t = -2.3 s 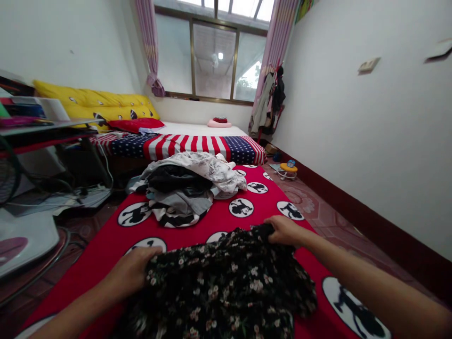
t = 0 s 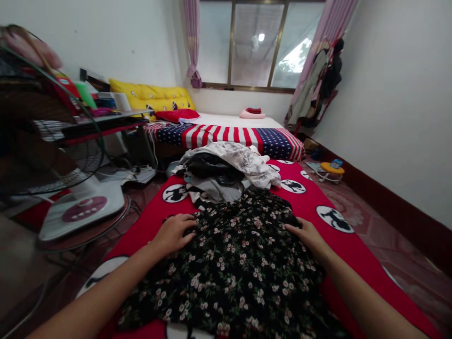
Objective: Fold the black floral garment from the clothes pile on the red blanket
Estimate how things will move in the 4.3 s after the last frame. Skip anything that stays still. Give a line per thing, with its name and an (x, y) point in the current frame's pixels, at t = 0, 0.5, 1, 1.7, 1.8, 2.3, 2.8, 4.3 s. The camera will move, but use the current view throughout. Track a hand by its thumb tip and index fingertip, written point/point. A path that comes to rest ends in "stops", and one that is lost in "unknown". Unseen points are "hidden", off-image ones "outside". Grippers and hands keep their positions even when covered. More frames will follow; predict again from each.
black floral garment: (230, 266) (235, 267) (230, 271) (235, 261) (234, 261) (230, 260) (228, 257) (214, 245)
left hand: (193, 234)/(198, 227) (186, 236)/(191, 225) (174, 232)/(176, 231) (196, 209)/(197, 202) (204, 225)/(207, 218) (220, 244)/(219, 224) (222, 246)/(220, 224) (258, 221)/(261, 211)
right hand: (284, 224)/(285, 220) (306, 248)/(310, 250) (289, 234)/(289, 229) (317, 230)/(319, 222) (319, 239)/(320, 241) (338, 302)/(334, 297) (298, 235)/(303, 235) (268, 279)/(271, 246)

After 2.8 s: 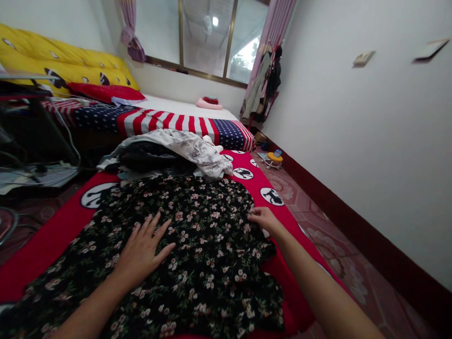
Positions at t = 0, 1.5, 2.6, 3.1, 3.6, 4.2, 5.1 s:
black floral garment: (175, 254) (160, 246) (170, 255) (172, 255) (174, 258) (176, 255) (172, 257)
left hand: (171, 244)/(169, 221) (210, 209)/(213, 200) (189, 230)/(194, 220) (190, 234)/(193, 220) stops
right hand: (244, 215)/(248, 214) (217, 262)/(220, 231) (239, 210)/(236, 204) (266, 202)/(265, 202) (235, 230)/(240, 230) (288, 240)/(288, 238) (262, 221)/(261, 217)

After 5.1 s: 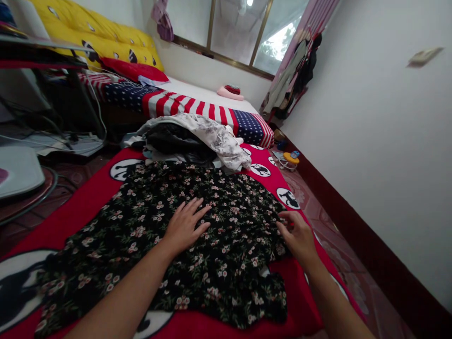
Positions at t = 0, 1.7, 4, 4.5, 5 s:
black floral garment: (191, 240) hidden (195, 216) (194, 215) (197, 219)

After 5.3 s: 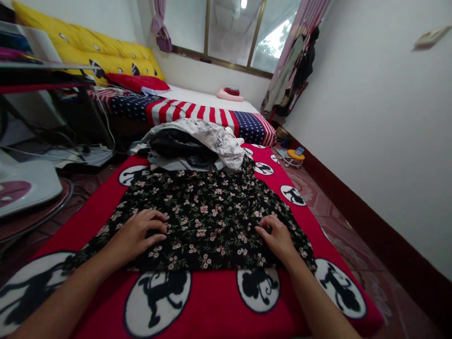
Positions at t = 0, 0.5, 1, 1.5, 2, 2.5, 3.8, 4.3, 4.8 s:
left hand: (167, 235)/(166, 232) (150, 220)/(152, 215) (131, 217)/(131, 217) (130, 222)/(130, 222) (115, 212)/(110, 218) (110, 283)/(117, 262) (103, 235)/(103, 236) (114, 213)/(117, 197) (146, 206)/(154, 198)
right hand: (257, 225)/(260, 226) (265, 220)/(267, 221) (241, 222)/(240, 223) (244, 222)/(243, 223) (253, 221)/(250, 218) (251, 221)/(248, 220) (249, 221)/(248, 221) (243, 214)/(243, 215) (235, 212)/(233, 209)

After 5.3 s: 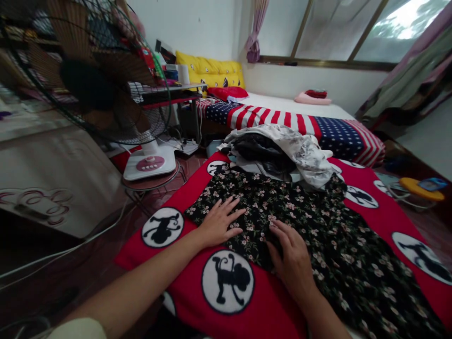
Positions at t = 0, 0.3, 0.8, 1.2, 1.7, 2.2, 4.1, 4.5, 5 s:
black floral garment: (286, 231) (286, 231) (287, 228) (287, 227) (286, 228) (275, 231) (264, 228) (279, 229) (272, 228)
left hand: (241, 231)/(245, 210) (224, 227)/(221, 203) (209, 197)/(206, 187) (215, 199)/(212, 196) (209, 198)/(210, 190) (243, 239)/(237, 230) (278, 225)/(283, 221) (279, 213)/(287, 205) (269, 240)/(260, 217)
right hand: (272, 243)/(269, 230) (265, 258)/(268, 232) (284, 250)/(285, 231) (284, 249)/(283, 234) (282, 253)/(276, 240) (279, 255)/(275, 239) outside (348, 229)/(352, 222) (364, 272)/(354, 255)

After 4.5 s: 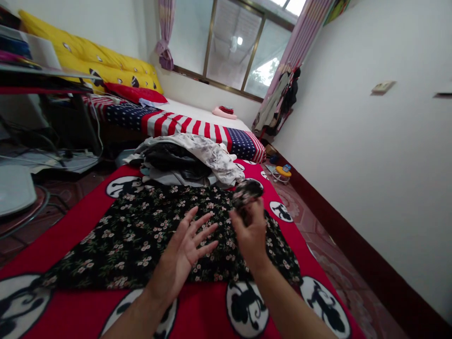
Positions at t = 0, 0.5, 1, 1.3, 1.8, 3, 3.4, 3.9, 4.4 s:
black floral garment: (189, 235) (193, 234) (195, 236) (195, 235) (200, 235) (201, 236) (201, 237) (200, 238) (196, 234)
left hand: (184, 220)/(197, 209) (186, 250)/(180, 229) (173, 190)/(189, 184) (184, 176)/(199, 172) (136, 215)/(149, 217) (131, 231)/(127, 234) (168, 239)/(172, 241) (119, 243)/(131, 245) (140, 249)/(156, 249)
right hand: (235, 214)/(237, 208) (257, 237)/(251, 228) (263, 224)/(263, 224) (255, 238)/(254, 236) (256, 257)/(250, 259) (225, 229)/(226, 220) (210, 239)/(206, 234) (203, 258)/(199, 261) (191, 261)/(187, 257)

